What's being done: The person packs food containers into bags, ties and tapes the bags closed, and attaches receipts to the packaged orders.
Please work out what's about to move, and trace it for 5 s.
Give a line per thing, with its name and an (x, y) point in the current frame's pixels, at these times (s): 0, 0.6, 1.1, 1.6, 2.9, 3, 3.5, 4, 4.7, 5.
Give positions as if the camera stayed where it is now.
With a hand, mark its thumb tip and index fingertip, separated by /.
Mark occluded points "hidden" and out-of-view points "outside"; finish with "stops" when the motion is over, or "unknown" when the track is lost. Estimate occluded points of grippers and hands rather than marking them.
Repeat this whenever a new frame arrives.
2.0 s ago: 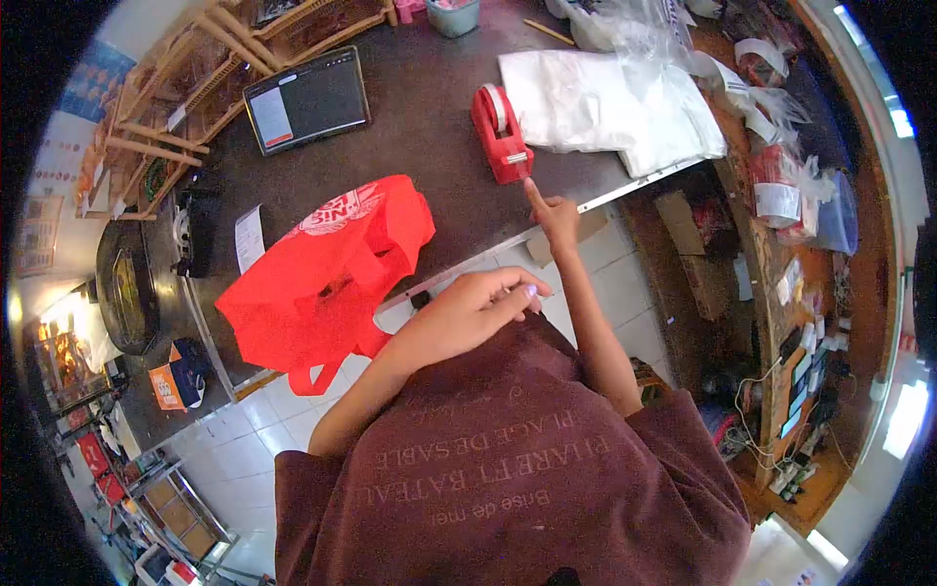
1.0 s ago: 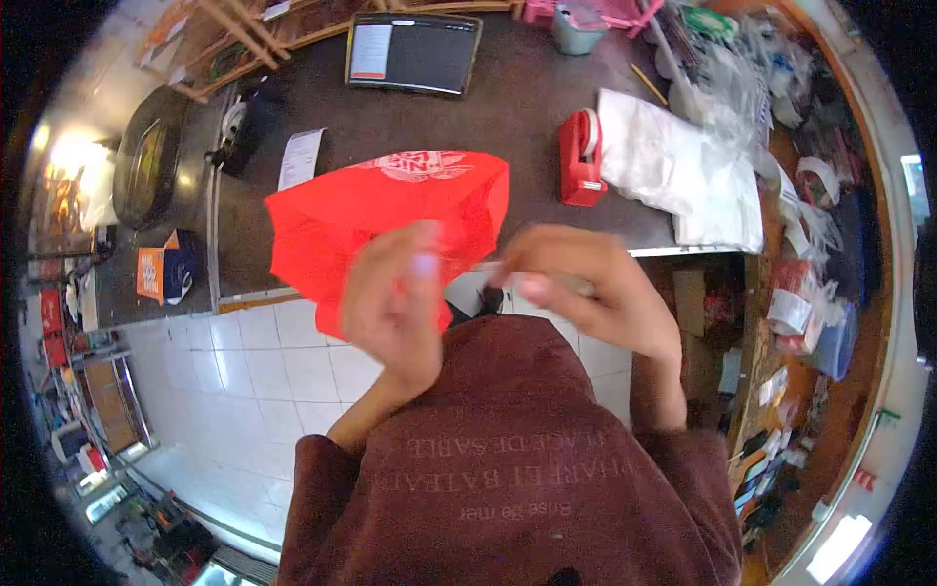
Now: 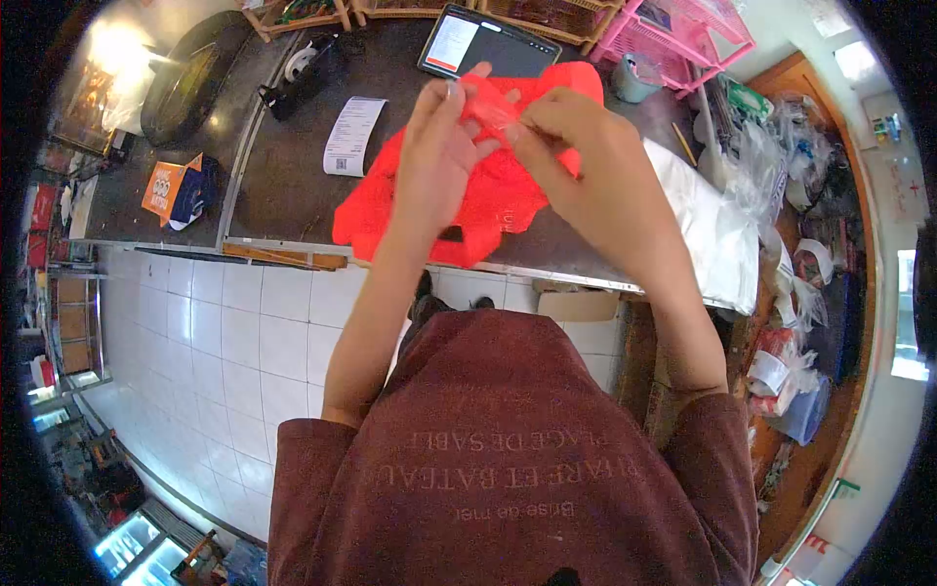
red tote bag: (476, 190) (434, 196) (460, 156) (470, 178) (461, 180) (464, 177) (465, 179) (464, 135) (464, 174) (474, 146)
left hand: (452, 91)/(472, 89) (454, 110)/(462, 113) (441, 118)/(481, 88) (449, 82)/(479, 2) (479, 96)/(526, 35) (479, 93)/(527, 30) (485, 93)/(541, 33) (487, 4)/outside (420, 246)/(407, 256) (490, 222)/(475, 233)
right hand: (519, 141)/(526, 144) (436, 154)/(443, 159) (449, 205)/(441, 213) (500, 148)/(499, 171) (494, 214)/(506, 196) (497, 218)/(506, 202) (505, 174)/(513, 167) (480, 237)/(484, 228) (733, 170)/(736, 168) (736, 177)/(744, 180)

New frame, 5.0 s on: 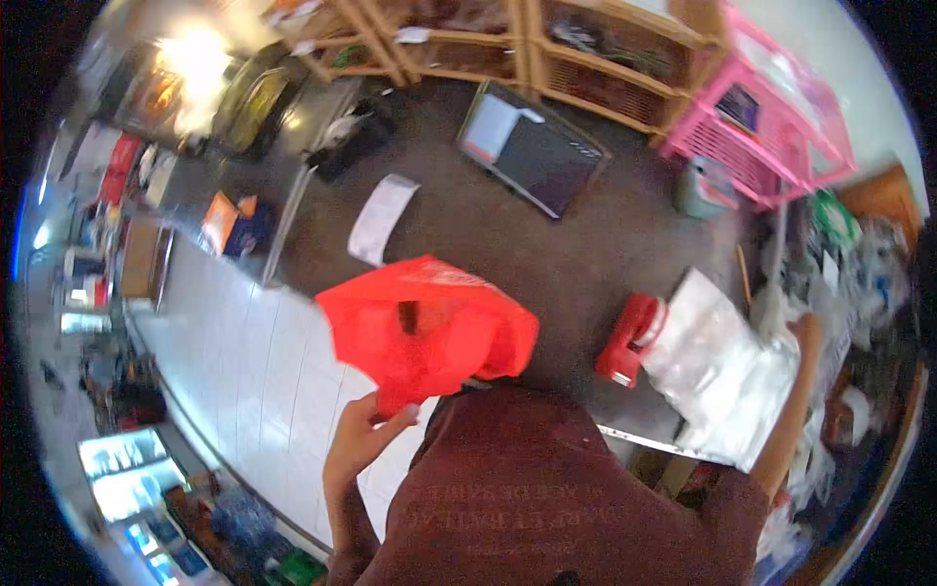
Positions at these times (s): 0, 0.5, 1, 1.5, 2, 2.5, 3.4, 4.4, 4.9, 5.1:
red tote bag: (425, 330) (395, 335) (379, 337) (395, 338) (378, 339) (373, 348) (376, 337) (325, 359) (250, 396) (367, 355)
small clear plastic packet: hidden hidden hidden (811, 328) (756, 280) (683, 257) (319, 334) hidden hidden hidden
left hand: (415, 410)/(410, 406) (317, 402)/(342, 399) (271, 389)/(306, 391) (286, 391)/(322, 378) (285, 394)/(319, 365) (280, 395)/(313, 373) (258, 419)/(298, 365) (314, 432)/(315, 409) (247, 384)/(188, 225) (443, 314)/(437, 267)
right hand: (793, 322)/(800, 327) (847, 293)/(845, 317) (840, 325)/(836, 320) (854, 326)/(844, 324) (797, 288)/(803, 303) (723, 216)/(753, 177) (353, 350)/(353, 321) (400, 363)/(337, 283) (233, 374)/(219, 288) (291, 370)/(244, 276)

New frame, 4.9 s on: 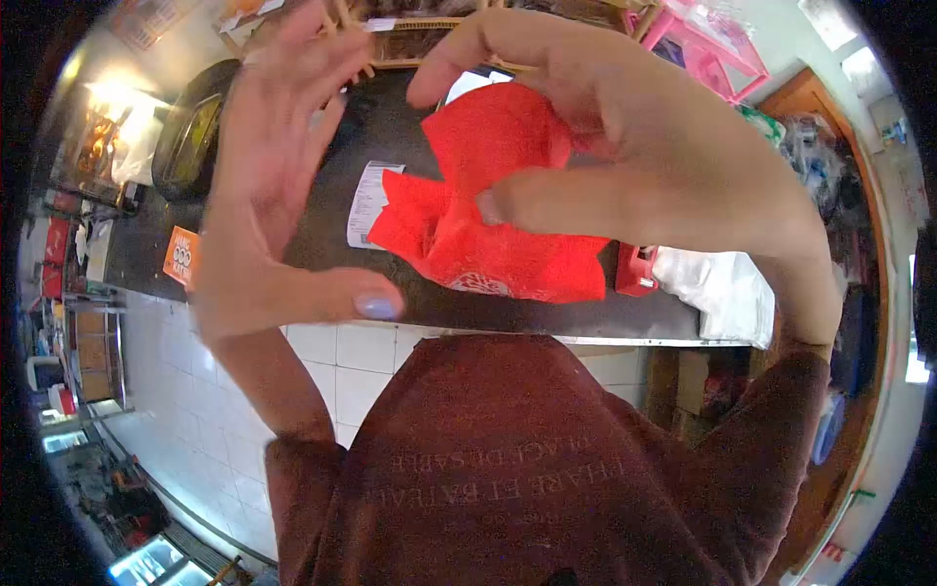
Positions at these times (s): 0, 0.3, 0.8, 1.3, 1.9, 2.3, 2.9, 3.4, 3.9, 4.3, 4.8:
red tote bag: (495, 242) (514, 245) (522, 247) (534, 220) (542, 217) (536, 244) (530, 255) (507, 234) (509, 243) (521, 245) (526, 243)
left hand: (446, 260)/(372, 38) (529, 223)/(515, 179) (515, 227)/(511, 211) (506, 195)/(503, 195) (508, 213)/(530, 189) (512, 227)/(527, 209) (485, 230)/(507, 213) (482, 199)/(469, 191) (489, 218)/(486, 210) (509, 210)/(503, 200) (512, 213)/(506, 203)
right hand: (492, 192)/(443, 97) (556, 183)/(495, 80) (556, 237)/(514, 217) (671, 101)/(673, 104) (672, 80)/(671, 83) (520, 190)/(524, 188) (521, 208)/(515, 204) (516, 221)/(511, 205) (514, 204)/(506, 188) (523, 201)/(522, 191) (533, 200)/(527, 193)

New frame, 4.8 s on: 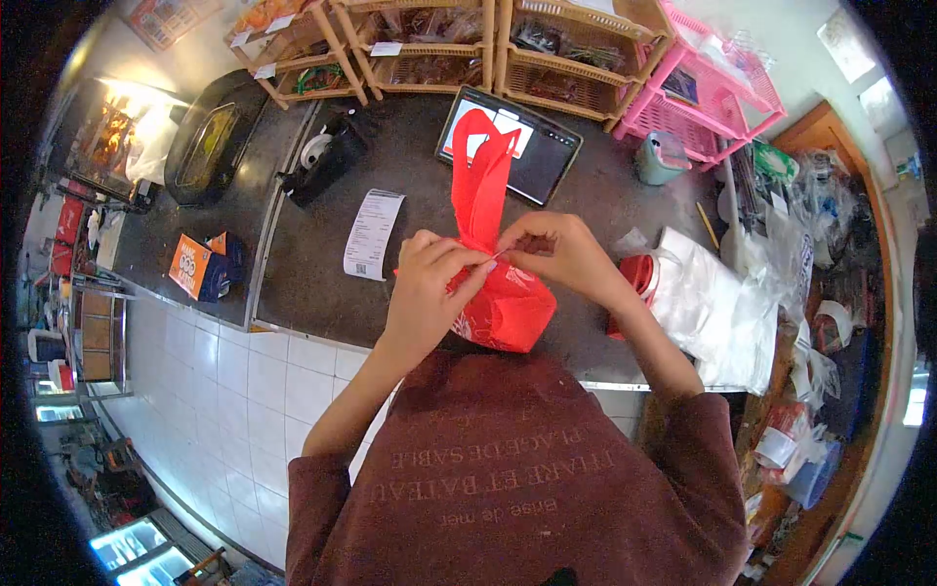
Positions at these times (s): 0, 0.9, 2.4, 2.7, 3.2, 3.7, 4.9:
red tote bag: (501, 300) (497, 305) (477, 285) (477, 285) (477, 285) (477, 285) (499, 280)
long printed receipt with QR code: (372, 233) (372, 233) (340, 224) (604, 368) (604, 383) (608, 385) (467, 291)
thin plastic tie: (498, 255) (518, 269) (494, 276) (494, 276) (494, 276) (494, 276) hidden
strip of clear tape: hidden hidden hidden hidden (631, 351) (637, 361) (490, 263)
left hand: (487, 271)/(482, 261) (508, 278)/(505, 263) (346, 228)/(338, 218) (614, 384)/(615, 366) (621, 399)/(618, 390) (591, 414)/(588, 398) (479, 249)/(493, 249)
right hand: (511, 257)/(506, 249) (524, 267)/(530, 262) (667, 328)/(661, 331) (642, 306)/(635, 319) (641, 380)/(647, 378) (639, 366)/(634, 362) (503, 294)/(510, 273)

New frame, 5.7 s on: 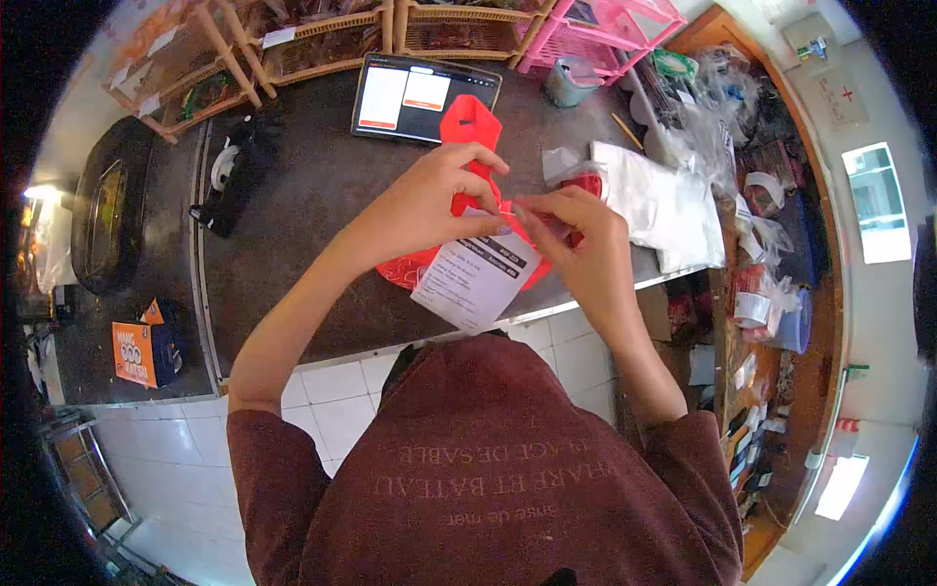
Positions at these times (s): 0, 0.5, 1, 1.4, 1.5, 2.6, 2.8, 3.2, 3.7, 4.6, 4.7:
red tote bag: (468, 227) (467, 235) (454, 253) (452, 258) (453, 259) (445, 243) (445, 243) (445, 243) (445, 243) (469, 238) (475, 237)
long printed receipt with QR code: (476, 275) (481, 276) (494, 284) (493, 287) (495, 289) (499, 278) (499, 278) (499, 278) (499, 278) (490, 289) (497, 280)
strip of clear tape: hidden hidden hidden hidden hidden (614, 270) (599, 280) (624, 287) (482, 262) hidden hidden
left hand: (498, 231)/(488, 216) (497, 225)/(496, 206) (498, 232)/(493, 221) (496, 231)/(494, 218) (496, 231)/(496, 218) (602, 242)/(596, 253) (599, 252)/(590, 253) (580, 309)/(576, 306) (459, 281)/(439, 281) (520, 246)/(517, 237) (522, 241)/(519, 232)
right hand: (531, 222)/(529, 201) (523, 216)/(517, 197) (529, 215)/(538, 197) (524, 241)/(533, 231) (524, 242)/(533, 233) (623, 292)/(617, 302) (604, 307)/(603, 316) (663, 269)/(677, 257) (537, 226)/(565, 198) (526, 249)/(531, 245) (537, 224)/(541, 217)

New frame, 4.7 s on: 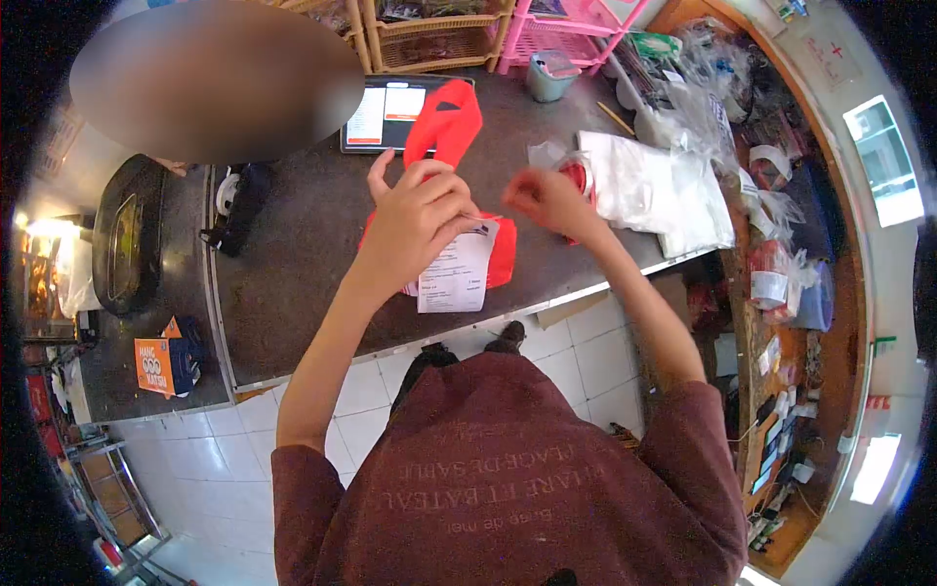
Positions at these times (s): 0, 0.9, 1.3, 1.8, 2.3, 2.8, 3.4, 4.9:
red tote bag: (454, 234) (441, 234) (595, 218) (799, 173) (754, 139) (782, 164) stops
long printed receipt with QR code: (457, 268) (432, 252) (628, 219) (808, 154) (755, 135) (800, 182) stops
short white receipt: hidden hidden hidden hidden (806, 469) (806, 469) (805, 471) (829, 434)
left hand: (472, 227)/(467, 219) (424, 207)/(422, 197) (653, 161)/(648, 146) (826, 139)/(816, 130) (772, 121)/(762, 109) (839, 256)/(836, 243) (851, 374)/(849, 368) (829, 423)/(826, 423)
right hand: (503, 213)/(509, 207) (644, 337)/(650, 326) (679, 398)/(680, 394) (702, 435)/(697, 435) (718, 459)/(711, 458) (783, 476)/(782, 477) (793, 473)/(792, 474) (830, 428)/(837, 426)

